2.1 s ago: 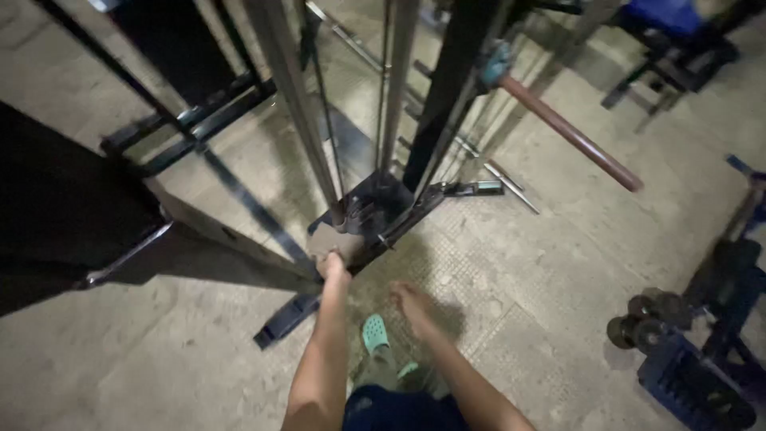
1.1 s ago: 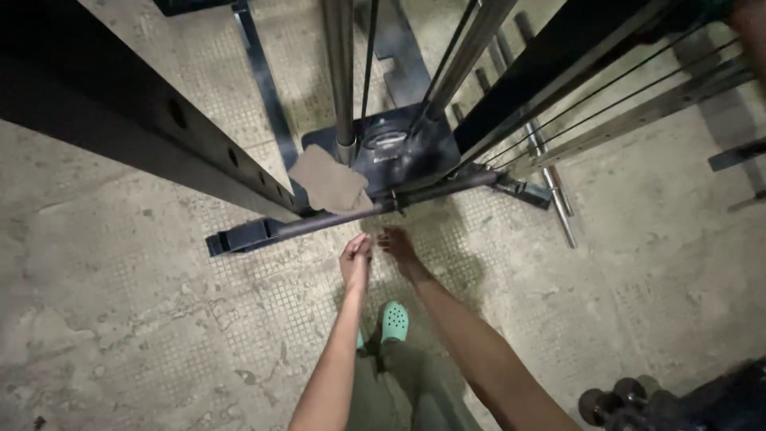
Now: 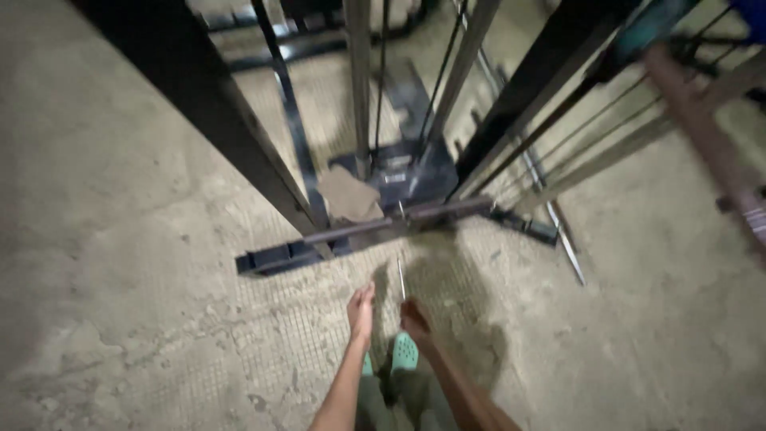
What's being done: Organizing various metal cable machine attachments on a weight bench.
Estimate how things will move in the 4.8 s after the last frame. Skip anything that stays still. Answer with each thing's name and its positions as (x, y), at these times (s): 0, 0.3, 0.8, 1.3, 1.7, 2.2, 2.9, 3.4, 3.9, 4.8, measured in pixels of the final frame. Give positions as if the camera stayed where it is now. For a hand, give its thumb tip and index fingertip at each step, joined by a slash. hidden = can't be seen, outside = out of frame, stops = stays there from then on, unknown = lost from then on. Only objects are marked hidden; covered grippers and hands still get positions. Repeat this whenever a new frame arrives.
L-shaped steel pin: (402, 278) (361, 291) (158, 276) outside outside outside outside outside outside outside
left hand: (370, 284)/(368, 287) (307, 341)/(314, 321) outside outside outside outside outside outside outside outside
right hand: (403, 313)/(406, 299) (366, 327)/(366, 321) (99, 356)/(102, 358) outside outside outside outside outside outside outside

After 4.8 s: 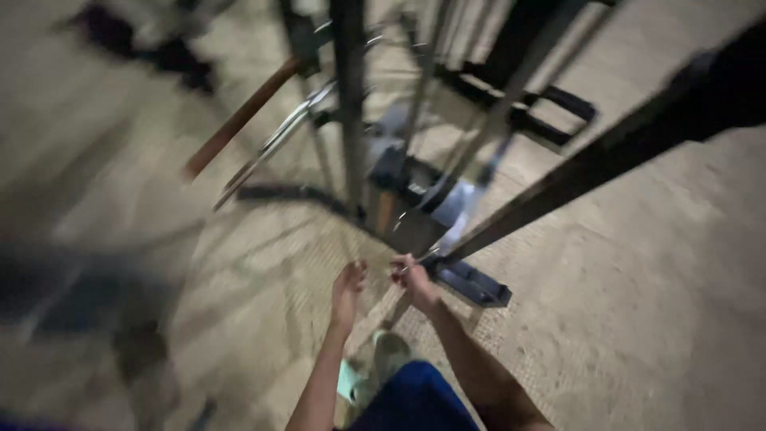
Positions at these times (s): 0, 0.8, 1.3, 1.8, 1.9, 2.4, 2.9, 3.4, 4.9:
L-shaped steel pin: (418, 262) (425, 234) (343, 218) (223, 195) (172, 200) (74, 147) (0, 38) outside outside
L-shaped steel pin: hidden hidden (350, 263) (193, 205) (146, 206) (52, 146) outside outside outside
left hand: (358, 266)/(365, 261) (364, 236)/(369, 236) (325, 231)/(332, 235) (155, 223)/(164, 225) (130, 229)/(140, 231) (51, 179)/(63, 179) outside outside outside
right hand: (411, 256)/(396, 261) (401, 239)/(403, 243) (339, 277)/(336, 280) (206, 216)/(205, 210) (154, 211)/(154, 215) (58, 162)/(52, 166) outside outside outside

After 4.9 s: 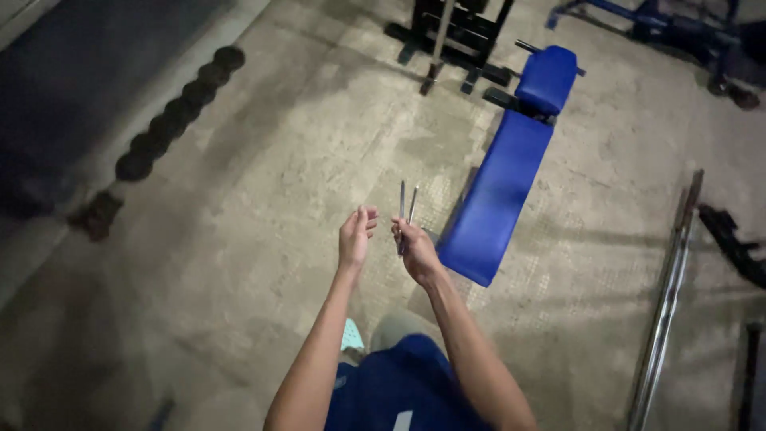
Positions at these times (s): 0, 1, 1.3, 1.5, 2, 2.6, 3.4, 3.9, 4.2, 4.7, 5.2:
L-shaped steel pin: (412, 208) outside outside outside outside outside outside outside outside outside outside
L-shaped steel pin: (402, 206) outside outside outside outside outside outside outside outside outside outside
left hand: (360, 210)/(374, 209) outside outside outside outside outside outside outside outside outside outside
right hand: (401, 221)/(389, 219) outside outside outside outside outside outside outside outside outside outside

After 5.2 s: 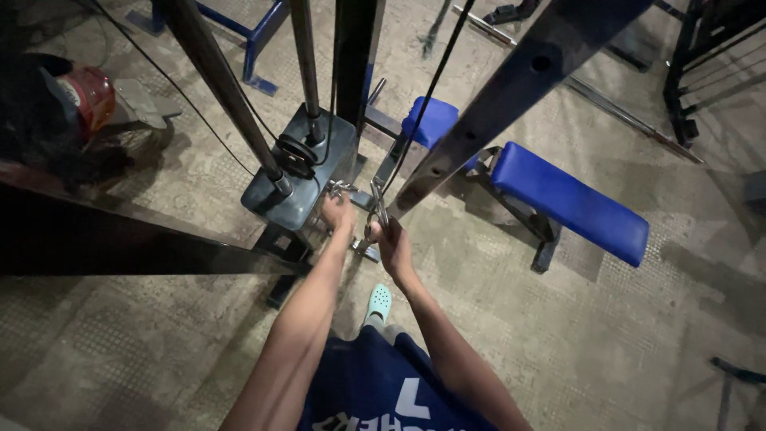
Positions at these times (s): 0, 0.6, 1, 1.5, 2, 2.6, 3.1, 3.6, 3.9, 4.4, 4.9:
L-shaped steel pin: (382, 207) (378, 206) (380, 203) (366, 214) (377, 215) (377, 218) (381, 239) (422, 271) (478, 284) (584, 307) (594, 235)
L-shaped steel pin: (377, 206) (375, 206) (376, 202) (361, 212) (373, 214) (373, 217) (378, 239) (417, 267) (476, 280) (585, 303) (595, 231)
L-shaped steel pin: hidden hidden hidden hidden hidden hidden (322, 247) (388, 268) (432, 271) (527, 282) (558, 224)
silver D-shackle: (339, 188) (343, 191) (348, 213) (354, 230) (370, 230) (369, 239) (370, 255) (403, 286) (459, 299) (571, 318) (589, 246)
dark metal carabiner: (371, 226) (368, 227) (373, 224) hidden hidden hidden hidden (399, 291) (456, 307) (565, 324) (583, 255)
left hand: (347, 190)/(332, 189) (347, 195)/(344, 194) (348, 216)/(350, 213) (350, 230)/(357, 222) (339, 191)/(343, 196) (353, 197)/(352, 203) (345, 266)/(345, 265) (383, 294)/(386, 291) (435, 302)/(434, 294) (542, 306)/(536, 307) (575, 244)/(571, 242)
right hand: (374, 223)/(377, 228) (369, 225)/(371, 231) (372, 222)/(374, 226) (355, 229)/(356, 229) (368, 234)/(382, 236) (367, 239)/(373, 241) (372, 252)/(368, 251) (404, 281)/(402, 280) (461, 292)/(458, 290) (566, 319)/(561, 319) (588, 241)/(582, 239)

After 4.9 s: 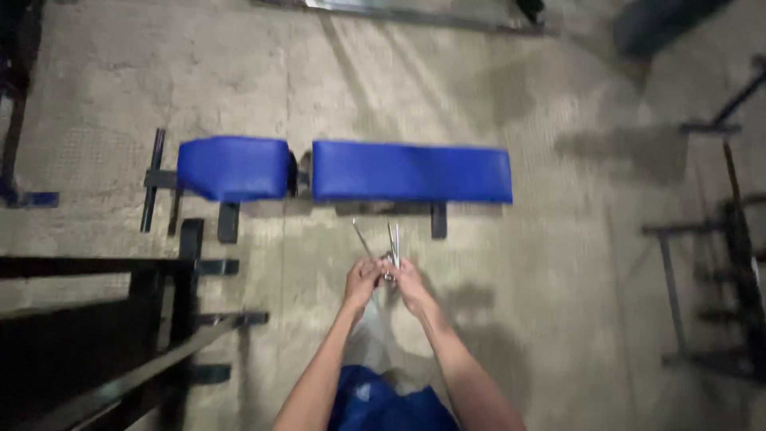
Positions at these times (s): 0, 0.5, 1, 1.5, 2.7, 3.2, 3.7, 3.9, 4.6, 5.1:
L-shaped steel pin: (396, 243) (378, 162) (364, 156) (375, 153) (385, 147) (383, 150) (383, 150) (383, 150) (380, 145) (371, 147)
L-shaped steel pin: (390, 242) (374, 154) (362, 149) (371, 146) (375, 136) (371, 134) (371, 134) (371, 134) (371, 134) (368, 140)
L-shaped steel pin: (363, 241) (346, 167) (340, 143) (353, 140) (370, 140) stops
silver D-shackle: (387, 267) (370, 172) (353, 161) (356, 143) (357, 148) (340, 143) stops
dark metal carabiner: (389, 277) (374, 182) (358, 172) (358, 148) (362, 155) (354, 158) (352, 157) stops
left hand: (380, 264)/(379, 261) (370, 180)/(362, 179) (351, 161)/(345, 156) (352, 152)/(349, 154) (363, 165)/(350, 150) (343, 162)/(333, 143) (347, 166)/(334, 151) (348, 166)/(335, 149) (348, 170)/(334, 160) (368, 171)/(366, 159)
right hand: (387, 258)/(384, 255) (372, 179)/(371, 179) (362, 168)/(360, 167) (377, 161)/(380, 160) (369, 168)/(368, 158) (358, 171)/(355, 148) (358, 169)/(353, 146) (356, 170)/(352, 147) (373, 168)/(386, 149) (370, 164)/(374, 150)

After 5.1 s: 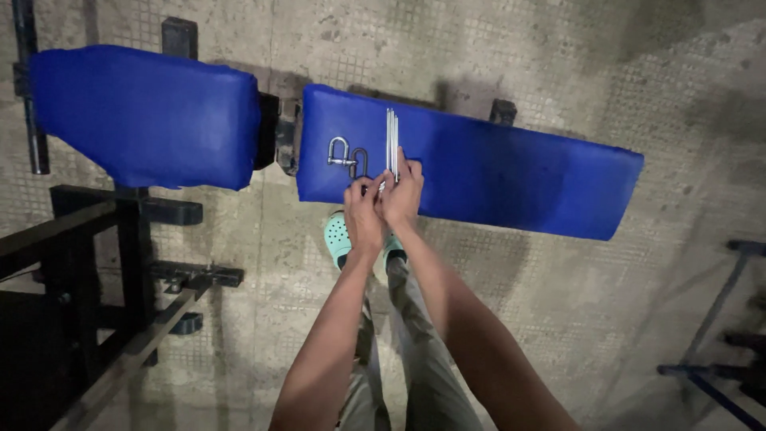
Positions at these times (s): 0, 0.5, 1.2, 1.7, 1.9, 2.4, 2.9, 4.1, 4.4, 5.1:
L-shaped steel pin: (396, 146) (383, 149) (400, 183) (400, 183) hidden hidden hidden hidden hidden hidden
L-shaped steel pin: (393, 145) (380, 147) (394, 180) (394, 180) hidden hidden hidden hidden hidden hidden
L-shaped steel pin: (388, 144) (376, 145) (388, 176) (388, 176) hidden hidden hidden hidden hidden hidden
left hand: (380, 197)/(382, 174) (361, 204)/(367, 175) (424, 288)/(406, 259) outside outside outside outside outside outside outside
right hand: (388, 173)/(399, 146) (388, 174)/(386, 147) (463, 271)/(488, 243) outside outside outside outside outside outside outside

